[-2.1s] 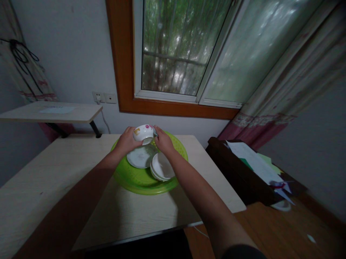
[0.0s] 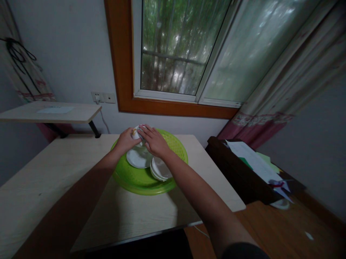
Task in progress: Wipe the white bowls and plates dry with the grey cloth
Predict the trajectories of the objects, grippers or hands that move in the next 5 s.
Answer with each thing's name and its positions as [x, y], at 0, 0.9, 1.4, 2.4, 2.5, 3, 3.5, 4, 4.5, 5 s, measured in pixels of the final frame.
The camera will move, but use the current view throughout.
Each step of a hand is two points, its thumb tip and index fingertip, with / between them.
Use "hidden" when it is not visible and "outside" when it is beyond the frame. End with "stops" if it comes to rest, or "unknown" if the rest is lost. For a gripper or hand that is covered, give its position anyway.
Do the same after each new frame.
white floral bowl: [137, 133] [139, 132] [145, 133] [143, 135] [143, 135] [144, 135] [140, 136] [143, 135] [137, 132] [143, 132]
grey cloth: [143, 139] [148, 136] [157, 133] [155, 132] [156, 130] [156, 134] [144, 130] [155, 134] [141, 131] [155, 134]
right hand: [146, 143]/[137, 131] [150, 139]/[145, 125] [148, 137]/[154, 125] [154, 132]/[155, 122] [154, 131]/[157, 123] [154, 131]/[153, 128] [146, 135]/[142, 130] [154, 133]/[151, 129] [144, 140]/[137, 135] [154, 133]/[151, 127]

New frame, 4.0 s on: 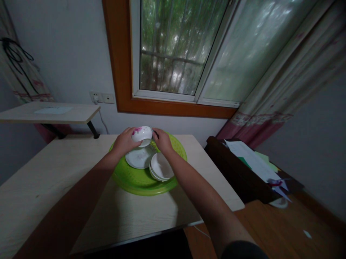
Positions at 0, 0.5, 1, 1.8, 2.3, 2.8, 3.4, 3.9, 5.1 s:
grey cloth: [154, 135] [140, 131] [154, 134] [155, 134] [156, 132] [151, 134] [148, 131] [148, 135] [144, 133]
right hand: [153, 133]/[150, 129] [143, 140]/[136, 135] [154, 133]/[151, 127] [153, 132]/[152, 126] [147, 139]/[153, 125] [146, 141]/[147, 126] [149, 133]/[146, 124] [149, 136]/[144, 128] [147, 136]/[142, 127]

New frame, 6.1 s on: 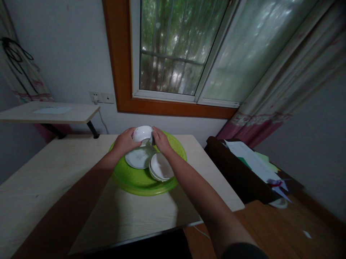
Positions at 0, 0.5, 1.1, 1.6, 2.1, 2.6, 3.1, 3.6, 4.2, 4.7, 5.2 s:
grey cloth: [152, 137] [143, 138] [154, 133] [156, 132] [154, 133] [152, 134] [141, 134] [151, 137] [153, 138] [150, 139] [155, 140]
right hand: [154, 130]/[150, 127] [144, 138]/[138, 131] [152, 137]/[153, 125] [148, 138]/[153, 124] [150, 140]/[151, 124] [147, 141]/[149, 125] [140, 142]/[136, 131] [155, 133]/[151, 127] [156, 132]/[150, 129] [150, 135]/[146, 128] [157, 130]/[149, 131]

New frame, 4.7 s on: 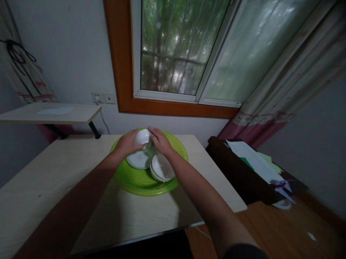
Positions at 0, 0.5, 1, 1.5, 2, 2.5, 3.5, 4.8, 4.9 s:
white floral bowl: [143, 137] [144, 134] [140, 134] [142, 131] [145, 131] [145, 134] [145, 135] [143, 140] [143, 139]
grey cloth: [151, 140] [157, 140] [146, 136] [153, 138] [158, 132] [156, 134] [156, 138] [154, 141] [153, 141]
left hand: [144, 144]/[143, 132] [143, 141]/[139, 129] [142, 141]/[139, 131] [141, 136]/[134, 130] [142, 138]/[136, 129] [143, 142]/[139, 131] [142, 143]/[139, 134] [142, 146]/[143, 135] [142, 147]/[142, 135]
right hand: [151, 135]/[147, 128] [158, 130]/[150, 131] [150, 140]/[144, 129] [154, 138]/[151, 127] [148, 139]/[155, 124] [149, 142]/[152, 124] [158, 131]/[157, 128] [152, 134]/[151, 134] [152, 134]/[151, 133]

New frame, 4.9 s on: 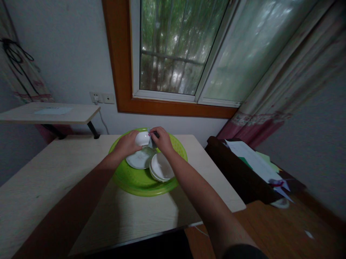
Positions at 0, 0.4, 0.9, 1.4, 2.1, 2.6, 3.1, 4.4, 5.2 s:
grey cloth: [152, 141] [155, 142] [157, 135] [156, 135] [156, 134] [158, 135] [157, 135] [145, 143] [145, 144]
right hand: [152, 134]/[150, 133] [157, 136]/[156, 132] [146, 143]/[154, 126] [148, 143]/[151, 127] [152, 133]/[156, 130] [154, 131]/[164, 127] [152, 132]/[156, 132] [144, 141]/[141, 139] [144, 140]/[140, 139]

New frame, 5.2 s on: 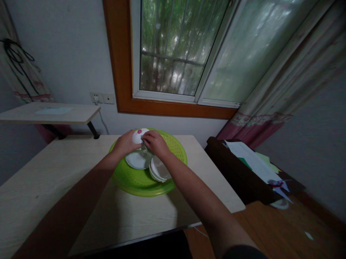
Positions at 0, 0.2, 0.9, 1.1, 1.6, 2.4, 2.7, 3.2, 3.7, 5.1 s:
grey cloth: [144, 144] [149, 142] [150, 143] [155, 144] [153, 142] [155, 141] [151, 134] [148, 135] [152, 135] [158, 131]
left hand: [141, 144]/[138, 135] [142, 144]/[138, 134] [142, 146]/[142, 134] [142, 147]/[142, 133] [141, 147]/[143, 134] [143, 145]/[141, 132] [142, 143]/[139, 131] [141, 141]/[138, 131] [140, 138]/[134, 129] [142, 144]/[140, 132]
right hand: [143, 141]/[140, 140] [149, 136]/[145, 134] [148, 135]/[144, 133] [154, 133]/[151, 132] [152, 132]/[150, 131] [156, 132]/[154, 132] [150, 134]/[152, 130] [148, 134]/[146, 132] [153, 132]/[154, 130] [155, 132]/[157, 132]

